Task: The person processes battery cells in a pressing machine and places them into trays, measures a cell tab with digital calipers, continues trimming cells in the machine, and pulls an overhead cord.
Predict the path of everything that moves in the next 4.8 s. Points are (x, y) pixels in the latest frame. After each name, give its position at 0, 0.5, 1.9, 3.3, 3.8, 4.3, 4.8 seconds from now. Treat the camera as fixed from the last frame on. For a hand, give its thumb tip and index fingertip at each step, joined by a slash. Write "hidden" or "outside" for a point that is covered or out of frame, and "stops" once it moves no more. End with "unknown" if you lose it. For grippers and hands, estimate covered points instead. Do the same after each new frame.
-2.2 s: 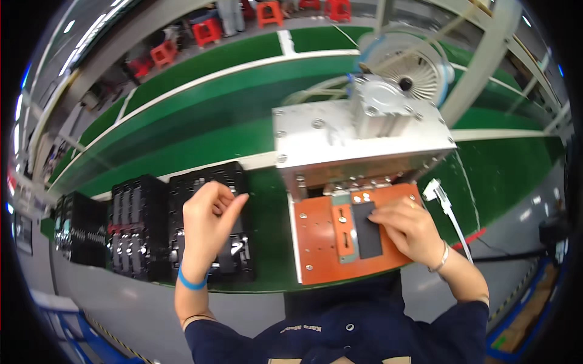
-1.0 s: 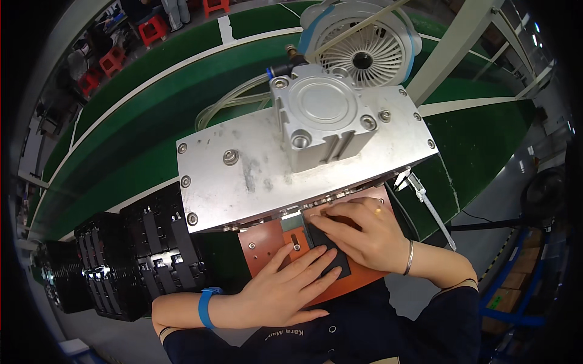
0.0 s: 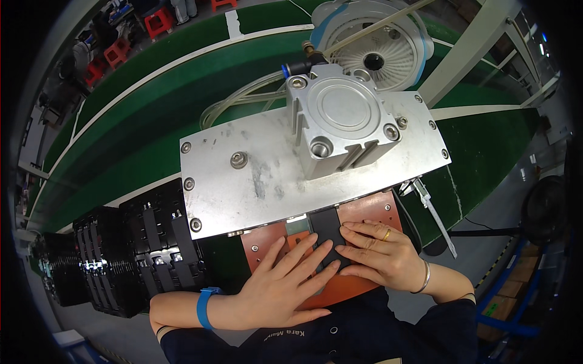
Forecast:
black battery cell: (329, 238) (333, 234) (145, 225) (136, 235) stops
black battery cell: (183, 239) (183, 239) (191, 235) (339, 254) stops
left hand: (328, 312)/(335, 264) (330, 305)/(338, 260) (140, 227)/(131, 218) (296, 299)/(299, 280) (325, 311)/(340, 272) (325, 314)/(343, 272) (324, 312)/(346, 274)
right hand: (347, 272)/(343, 247) (353, 285)/(340, 252) (197, 233)/(186, 227) (366, 258)/(357, 244) (356, 251)/(350, 235) (353, 254)/(348, 236) (351, 256)/(345, 237)

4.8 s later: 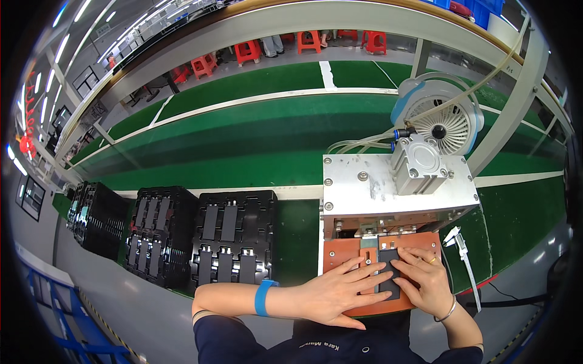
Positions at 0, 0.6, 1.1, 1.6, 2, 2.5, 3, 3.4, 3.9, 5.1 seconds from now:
black battery cell: (389, 274) (389, 275) (385, 274) (384, 281) (382, 282) (381, 281) (381, 281) (379, 282) (376, 271) (376, 281)
left hand: (363, 326)/(391, 293) (360, 330)/(390, 296) (360, 330)/(387, 295) (358, 335)/(384, 299) (358, 335)/(384, 301) (357, 335)/(383, 300) (357, 335)/(383, 300) (356, 336)/(381, 301) (355, 330)/(381, 290) (360, 329)/(378, 290)
right hand: (397, 281)/(397, 263) (398, 279)/(396, 262) (403, 260)/(402, 253) (389, 261)/(384, 249) (389, 262)/(384, 247) (389, 261)/(385, 249) (390, 259)/(385, 246) (391, 264)/(383, 252) (389, 299)/(392, 274) unknown

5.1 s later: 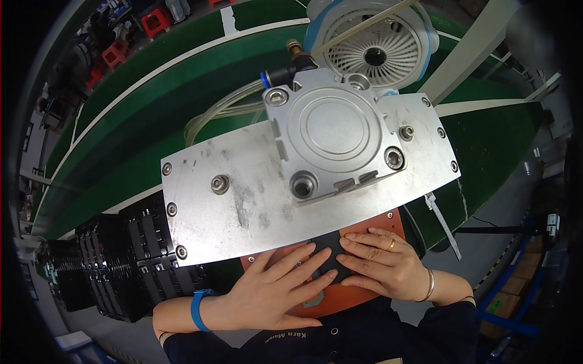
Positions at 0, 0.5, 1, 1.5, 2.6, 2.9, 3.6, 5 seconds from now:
black battery cell: (329, 256) (328, 247) (352, 248) (150, 223) (180, 220) stops
black battery cell: (165, 284) (165, 284) (165, 284) (165, 284) (176, 285) (203, 287) (338, 276) (334, 276)
black battery cell: (150, 235) (150, 235) (150, 235) (150, 235) (151, 220) (185, 218) (168, 231) (168, 231)
left hand: (320, 326)/(329, 278) (319, 322)/(332, 275) (310, 299)/(307, 274) (147, 220)/(147, 217) (148, 212)/(147, 223) (176, 214)/(178, 220) (256, 264)/(243, 271) (326, 326)/(338, 286)

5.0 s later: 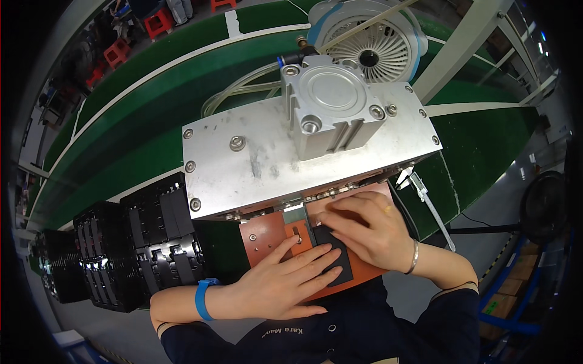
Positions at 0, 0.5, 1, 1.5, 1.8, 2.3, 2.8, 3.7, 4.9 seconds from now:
black battery cell: (332, 255) (326, 231) (327, 232) (328, 234) (327, 235) (328, 229) (334, 235) (280, 256) (267, 255)
digital calipers: (420, 188) (420, 188) (420, 188) (420, 188) (420, 188) (420, 188) (420, 188) (419, 188) (360, 229)
left hand: (324, 311)/(336, 269) (321, 302)/(329, 253) (322, 302)/(327, 256) (321, 303)/(327, 256) (320, 303)/(328, 260) (304, 286)/(318, 248) (300, 275)/(310, 261) (284, 247)/(280, 249) (278, 247)/(285, 240)
right hand: (341, 238)/(329, 219) (346, 264)/(342, 239) unknown

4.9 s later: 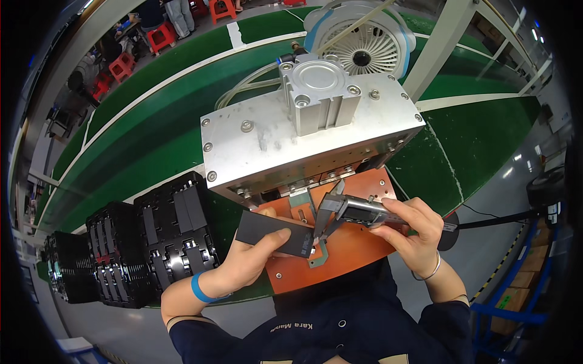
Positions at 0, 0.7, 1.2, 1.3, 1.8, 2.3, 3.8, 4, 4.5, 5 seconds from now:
left hand: (285, 231)/(292, 224) (287, 233)/(271, 236) (282, 232)/(277, 221) stops

